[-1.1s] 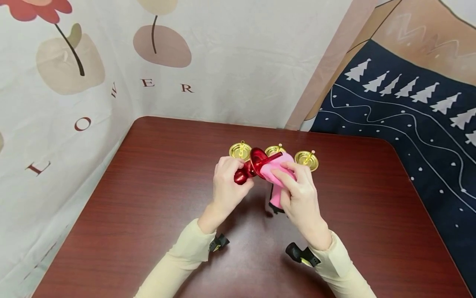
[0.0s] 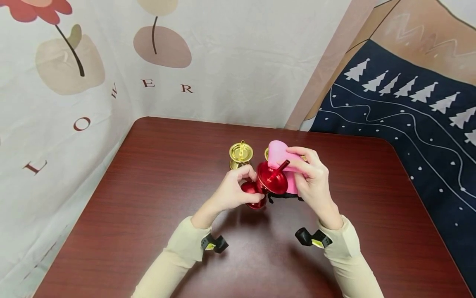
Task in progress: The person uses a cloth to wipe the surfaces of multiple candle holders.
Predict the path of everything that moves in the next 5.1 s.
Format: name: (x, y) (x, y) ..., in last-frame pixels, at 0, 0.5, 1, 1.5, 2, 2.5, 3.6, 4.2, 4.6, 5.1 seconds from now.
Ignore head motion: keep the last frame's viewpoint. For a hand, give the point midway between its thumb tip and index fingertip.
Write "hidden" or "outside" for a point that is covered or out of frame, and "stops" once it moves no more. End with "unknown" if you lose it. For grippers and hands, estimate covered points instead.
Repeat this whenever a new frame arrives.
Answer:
red candle holder: (265, 183) (262, 180) (256, 168) (255, 164) (257, 169) (257, 163) (266, 155) (264, 150) stops
pink cloth with black trim: (284, 170) (285, 176) (282, 190) (271, 190) (281, 183) (266, 193) (269, 187) (266, 187) (269, 190) (268, 180)
left hand: (253, 190) (250, 188) (246, 174) (242, 171) (247, 174) (246, 169) (249, 166) (246, 163) (241, 160) (245, 163)
right hand: (279, 164) (281, 168) (278, 178) (268, 177) (283, 166) (270, 170) (274, 164) (269, 167) (273, 170) (269, 169)

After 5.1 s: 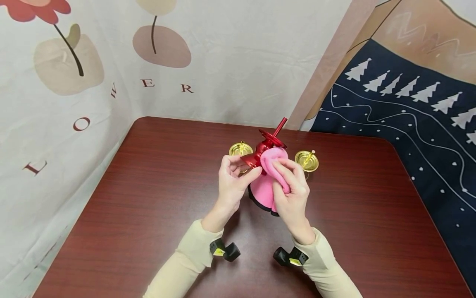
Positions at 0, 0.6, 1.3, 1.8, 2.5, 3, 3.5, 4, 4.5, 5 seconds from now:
red candle holder: (263, 150) (261, 149) (261, 151) (265, 150) (263, 150) (258, 153) (266, 163) (265, 160) (259, 153) (255, 152)
pink cloth with black trim: (269, 180) (267, 189) (275, 183) (267, 183) (265, 184) (263, 193) (265, 195) (268, 193) (266, 198) (265, 201)
right hand: (269, 170) (273, 169) (279, 165) (265, 169) (260, 173) (265, 171) (264, 169) (265, 170) (261, 172) (261, 177)

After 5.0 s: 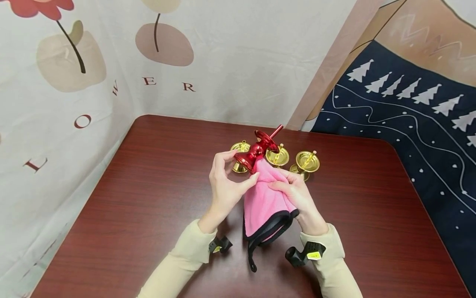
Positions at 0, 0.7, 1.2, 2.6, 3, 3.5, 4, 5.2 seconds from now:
red candle holder: (257, 151) (259, 153) (260, 152) (232, 160) (214, 156) (205, 153) stops
pink cloth with black trim: (266, 200) (269, 183) (264, 189) (274, 190) (303, 192) (324, 196) (335, 201) (345, 208)
left hand: (241, 164) (242, 167) (241, 163) (228, 164) (210, 160) (200, 158) (199, 158) (198, 161)
right hand: (262, 176) (273, 166) (268, 170) (280, 172) (314, 176) (335, 183) (347, 189) (360, 203)

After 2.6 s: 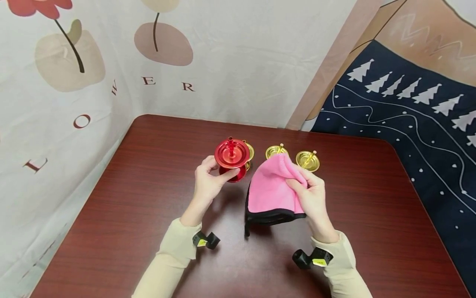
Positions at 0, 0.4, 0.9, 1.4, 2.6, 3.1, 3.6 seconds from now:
red candle holder: (232, 160) (214, 156) (205, 153) (204, 153) (203, 155) stops
pink cloth with black trim: (274, 190) (304, 192) (325, 196) (335, 201) (345, 208) stops
left hand: (228, 164) (210, 160) (200, 158) (198, 158) (198, 161) stops
right hand: (280, 172) (314, 176) (335, 184) (347, 189) (360, 203) stops

